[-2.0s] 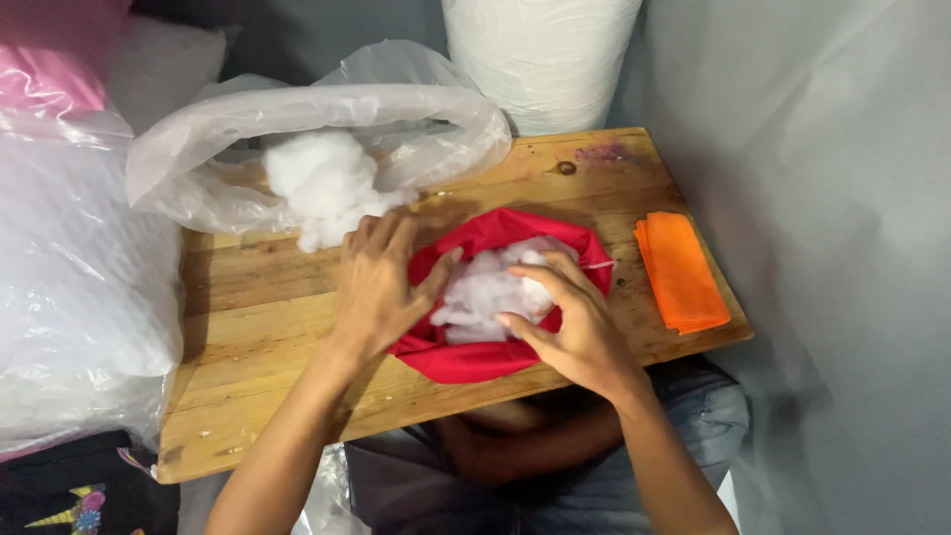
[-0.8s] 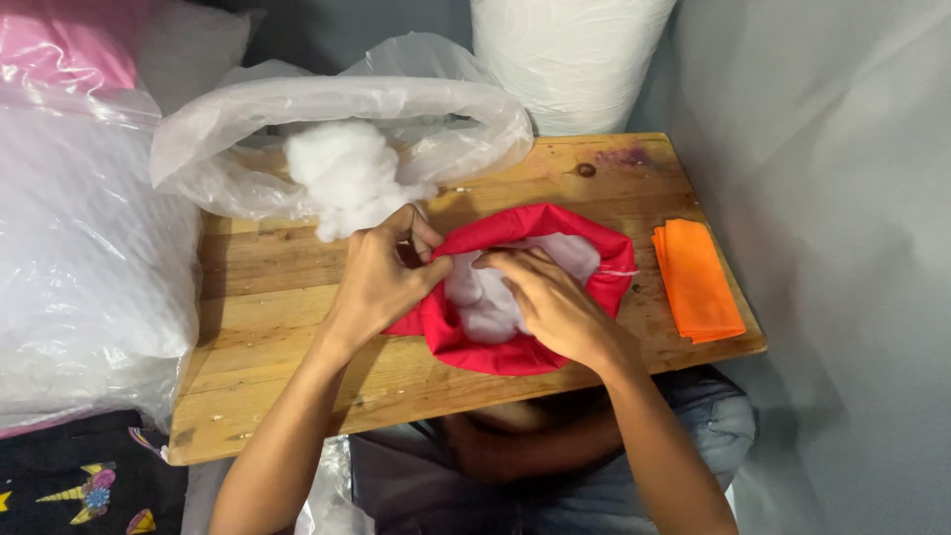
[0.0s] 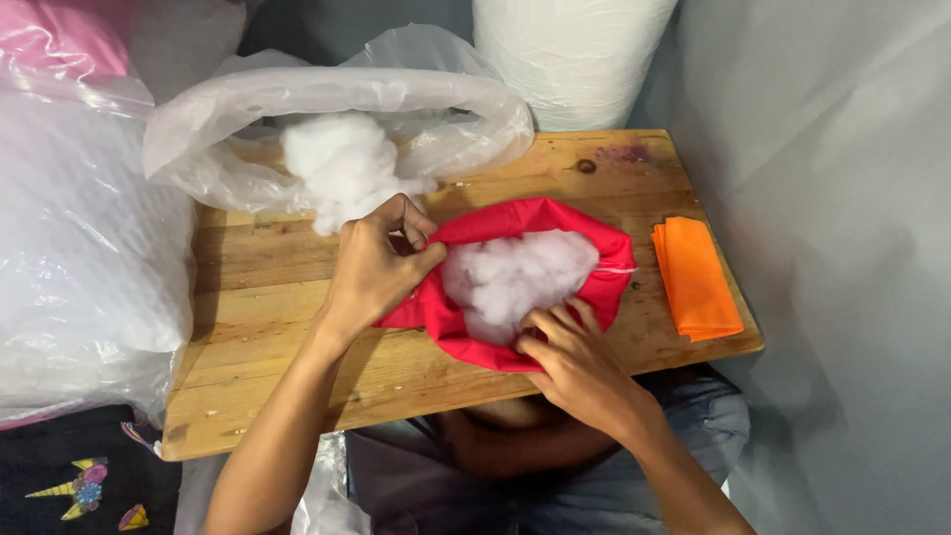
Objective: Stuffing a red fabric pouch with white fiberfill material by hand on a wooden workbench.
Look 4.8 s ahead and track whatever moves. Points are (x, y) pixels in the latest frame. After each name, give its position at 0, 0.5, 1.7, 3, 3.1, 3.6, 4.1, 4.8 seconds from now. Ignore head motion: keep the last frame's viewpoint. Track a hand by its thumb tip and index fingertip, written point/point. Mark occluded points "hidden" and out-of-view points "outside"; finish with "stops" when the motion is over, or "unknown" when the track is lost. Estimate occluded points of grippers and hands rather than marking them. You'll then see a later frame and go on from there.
red fabric pouch: (517, 285) (517, 299) (519, 297) (507, 309) stops
small white fiberfill tuft: (361, 201) (361, 201) (361, 201) (387, 206) (383, 212) (467, 184) (539, 254) (534, 282)
white fiberfill filling: (516, 279) (516, 279) (511, 294) (495, 318) stops
left hand: (435, 248)/(428, 235) (430, 243)/(420, 232) (442, 254)/(429, 242) (351, 205)/(359, 167) (353, 207)/(359, 169) (351, 212)/(355, 174) (479, 292)/(480, 260) (491, 285)/(492, 269)
right hand: (511, 382)/(522, 352) (515, 379)/(517, 357) (497, 308)/(493, 305) (359, 241)/(402, 173) (346, 215)/(397, 175) (467, 182)/(474, 125) (534, 256)/(540, 207) (507, 282)/(534, 266)

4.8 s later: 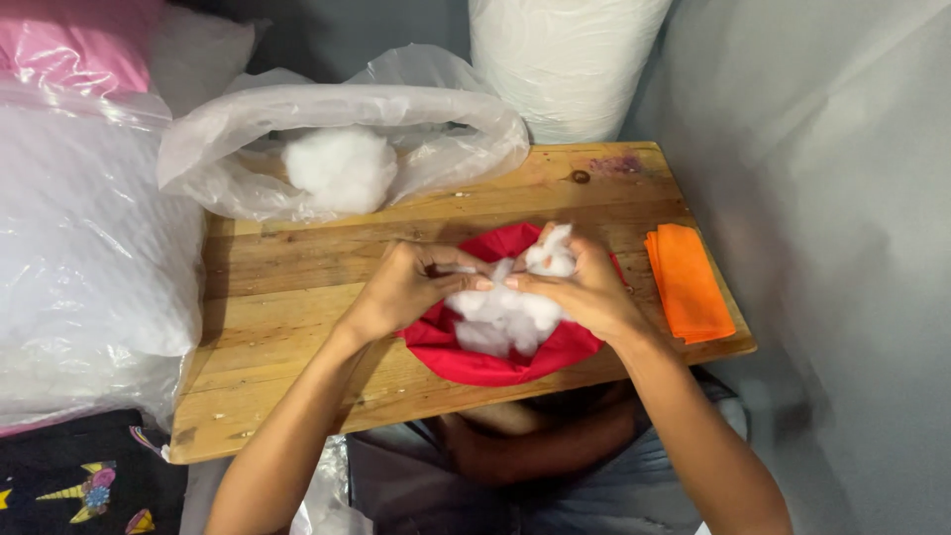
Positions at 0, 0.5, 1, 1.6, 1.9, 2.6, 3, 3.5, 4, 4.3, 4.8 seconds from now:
small white fiberfill tuft: (532, 279) (533, 283) (605, 280) (568, 282) (564, 281) (571, 285) (507, 285) (525, 284) (506, 274) (484, 264) (465, 266)
left hand: (491, 284)/(492, 269) (482, 286)/(485, 268) (451, 258)/(455, 246) (492, 301)/(494, 257) (471, 279)/(479, 265) (442, 287)/(384, 281) (438, 307)/(404, 317) (433, 318)/(397, 321) (487, 315)/(486, 261) (446, 275)/(449, 250) (424, 267)/(423, 249)
right hand: (506, 283)/(532, 267) (510, 296)/(516, 267) (584, 283)/(582, 268) (544, 287)/(544, 263) (542, 289)/(542, 265) (551, 286)/(552, 267) (471, 299)/(476, 280) (493, 279)/(489, 269) (491, 312)/(498, 239) (512, 313)/(522, 245) (506, 315)/(499, 287)

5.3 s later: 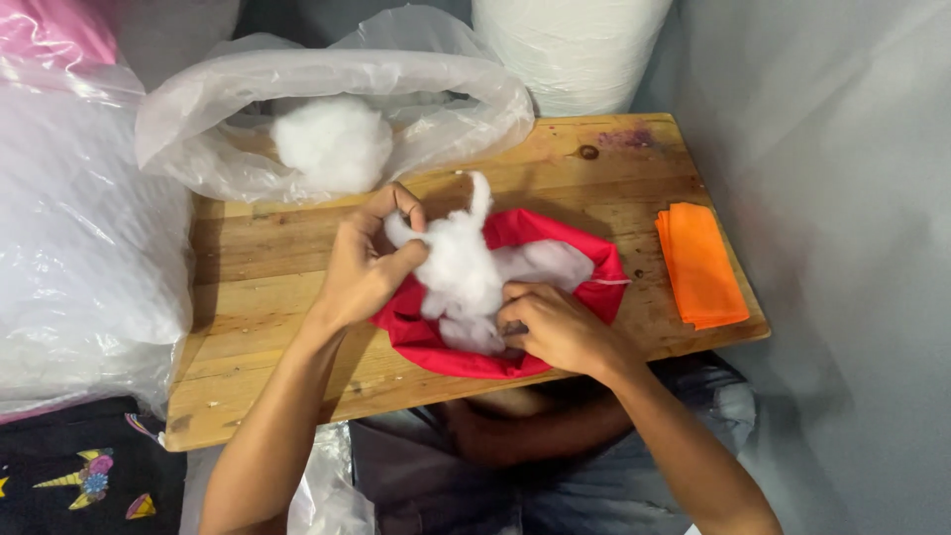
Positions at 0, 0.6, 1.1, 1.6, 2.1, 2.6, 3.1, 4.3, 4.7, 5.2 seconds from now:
small white fiberfill tuft: (458, 257) (515, 275) (514, 275) (637, 255) (514, 271) (449, 220) (447, 227) (414, 264) (401, 253) (447, 249)
left hand: (420, 252)/(423, 234) (474, 258)/(479, 252) (500, 299)/(507, 242) (473, 281)/(473, 253) (507, 315)/(515, 237) (439, 226)/(446, 205) (436, 232)/(444, 213) (433, 248)/(440, 236) (414, 232)/(421, 226) (448, 239)/(449, 217)
right hand: (503, 340)/(503, 331) (529, 288)/(532, 248) (527, 300)/(532, 268) (629, 263)/(651, 228) (522, 292)/(530, 266) (541, 278)/(542, 264) (542, 311)/(531, 303) (643, 218)/(640, 214) (474, 290)/(464, 279) (470, 299)/(482, 286)

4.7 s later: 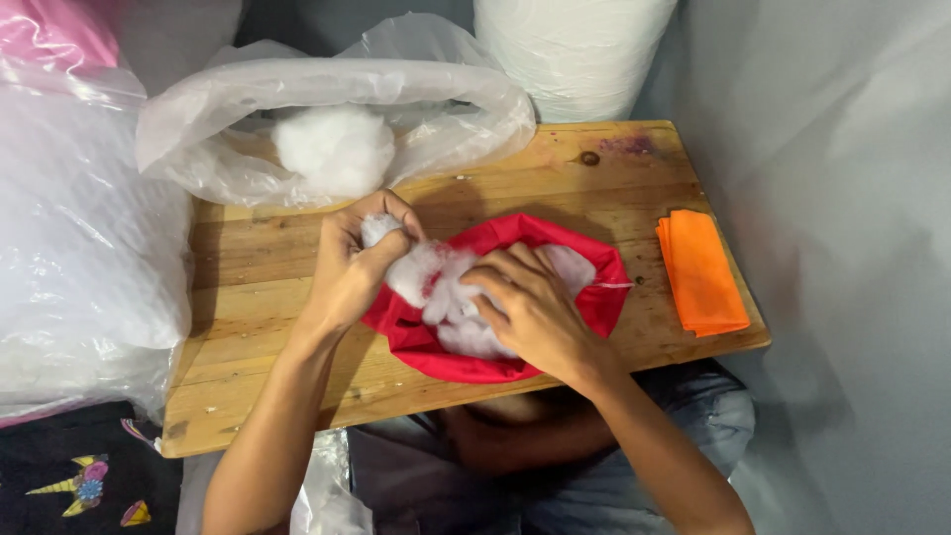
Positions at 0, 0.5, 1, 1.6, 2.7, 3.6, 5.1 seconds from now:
red fabric pouch: (505, 300) (505, 300) (505, 300) (512, 301) (493, 296) (492, 297) (481, 306)
small white fiberfill tuft: (404, 260) (451, 256) (490, 270) hidden hidden hidden hidden
white fiberfill filling: (498, 302) (489, 309) (485, 322) (514, 295) (502, 284) (507, 283) (467, 318)
left hand: (417, 238)/(424, 233) (451, 246)/(452, 224) (484, 291)/(483, 270) (419, 318)/(385, 314) (420, 306)/(390, 324) (416, 306)/(390, 324) (383, 311)/(376, 330)
right hand: (476, 297)/(466, 286) (473, 306)/(484, 293) (512, 285)/(513, 268) (443, 323)/(439, 311) (434, 330)/(425, 323) (422, 315)/(409, 307) (465, 323)/(444, 293)

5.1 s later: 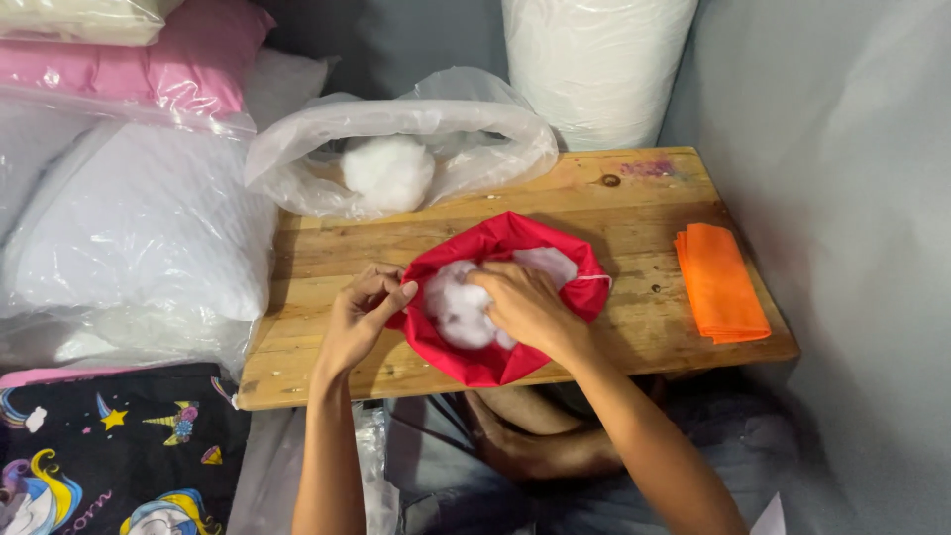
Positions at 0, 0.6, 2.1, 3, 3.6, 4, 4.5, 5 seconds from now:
red fabric pouch: (501, 299) (493, 293) (475, 295) (471, 299) (465, 298) (466, 300) (462, 297) (456, 296)
white fiberfill filling: (483, 300) (480, 295) (465, 298) (475, 299) (449, 303) (456, 300) (481, 280) (478, 279)
left hand: (412, 288)/(407, 306) (410, 284)/(405, 303) (411, 316)/(394, 263) (400, 314)/(402, 282) (384, 314)/(382, 279) (387, 316)/(385, 275) (453, 347)/(457, 303) (451, 325)/(456, 291)
right hand: (483, 308)/(466, 283) (448, 312)/(445, 295) (430, 337)/(427, 291) (428, 331)/(418, 298) (465, 343)/(447, 278) (429, 341)/(419, 326) (498, 338)/(486, 302) (509, 346)/(481, 286)

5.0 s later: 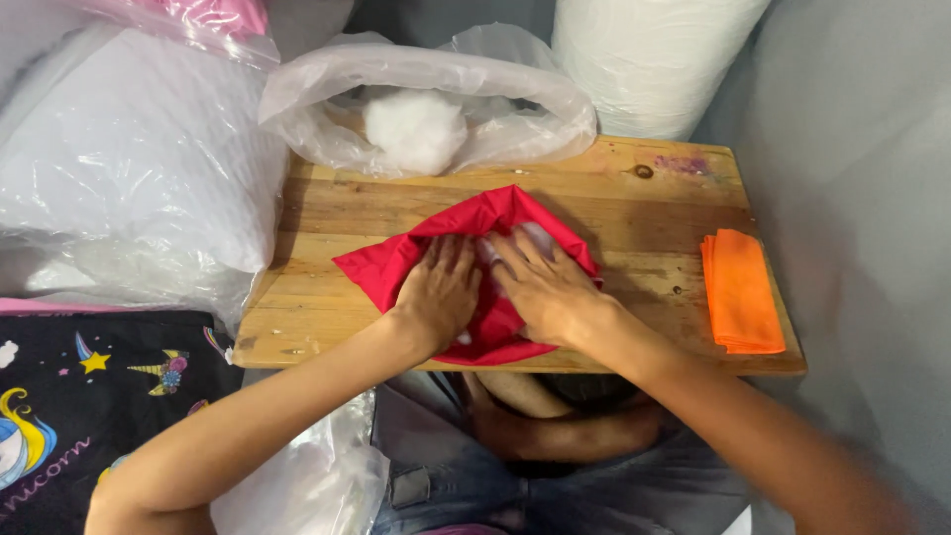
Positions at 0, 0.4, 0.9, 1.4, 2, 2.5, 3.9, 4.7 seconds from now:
red fabric pouch: (483, 276) (488, 286) (494, 277) (494, 278) (502, 263) (497, 275) stops
large white fiberfill ball: (415, 131) (415, 131) (415, 131) (415, 131) (415, 131) (415, 131) (476, 190) (485, 238)
white fiberfill filling: (505, 260) (538, 260) (530, 276) (538, 271) (480, 281) stops
left hand: (469, 305)/(476, 269) (444, 316)/(437, 302) (474, 318)/(465, 292) (475, 296)/(476, 286) (447, 218)/(465, 214) (454, 247)/(466, 235) (472, 218)/(465, 137) (464, 246)/(438, 221)
right hand: (525, 333)/(502, 267) (542, 284)/(538, 273) (541, 323)/(529, 265) (554, 297)/(549, 288) (558, 268)/(533, 227) (523, 286)/(516, 268) (514, 233)/(494, 204) (552, 249)/(575, 233)

